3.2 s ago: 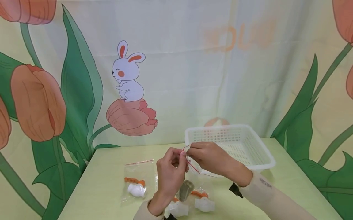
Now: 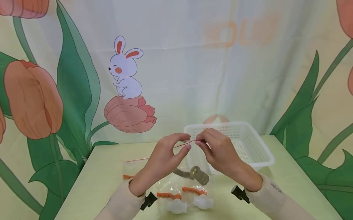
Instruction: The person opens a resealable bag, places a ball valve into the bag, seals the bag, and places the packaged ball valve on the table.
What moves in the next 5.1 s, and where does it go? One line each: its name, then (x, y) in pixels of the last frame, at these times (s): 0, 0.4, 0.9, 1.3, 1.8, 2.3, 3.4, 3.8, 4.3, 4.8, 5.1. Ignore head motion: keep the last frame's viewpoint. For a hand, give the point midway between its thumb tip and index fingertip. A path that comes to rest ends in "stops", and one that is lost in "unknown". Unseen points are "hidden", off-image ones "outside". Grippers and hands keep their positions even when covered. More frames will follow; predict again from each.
left hand: (185, 138) (187, 143) (187, 145) (187, 146) (184, 147) (182, 148) (175, 151) (172, 152) (171, 152) (168, 154) (166, 155)
right hand: (190, 139) (192, 141) (191, 145) (191, 145) (192, 144) (193, 144) (194, 144) (194, 143) (196, 143) (198, 142) (199, 142)

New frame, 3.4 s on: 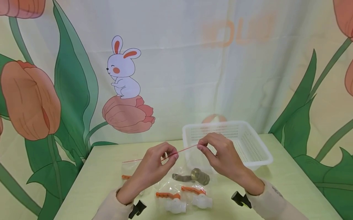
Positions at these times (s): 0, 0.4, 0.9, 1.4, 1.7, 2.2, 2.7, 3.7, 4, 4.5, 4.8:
clear resealable bag with red strip: (187, 167) (186, 168) (187, 167) (187, 167) (188, 168) (188, 168) (181, 168) (174, 174) (172, 172) (170, 166) (171, 162)
metal ball valve: (196, 177) (196, 178) (197, 177) (199, 175) (202, 176) (201, 175) (186, 177) (161, 184) (163, 180) (163, 176) (166, 170)
left hand: (173, 151) (171, 152) (169, 152) (167, 153) (165, 155) (162, 155) (158, 149) (157, 149) (154, 148) (156, 143) (159, 140)
right hand: (192, 143) (192, 143) (194, 142) (196, 142) (197, 142) (198, 141) (198, 144) (194, 155) (194, 163) (201, 169) (201, 171)

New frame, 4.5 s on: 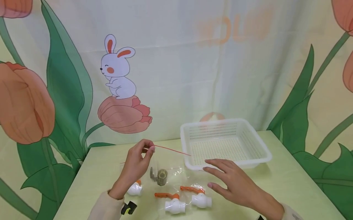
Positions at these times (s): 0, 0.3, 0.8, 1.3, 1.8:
clear resealable bag with red strip: (167, 167) (169, 162) (169, 161) (165, 157) (163, 155)
metal ball valve: (161, 177) (164, 171) (166, 171) (164, 169) (161, 167)
left hand: (153, 143) (156, 140) (157, 138) (151, 132) (147, 131)

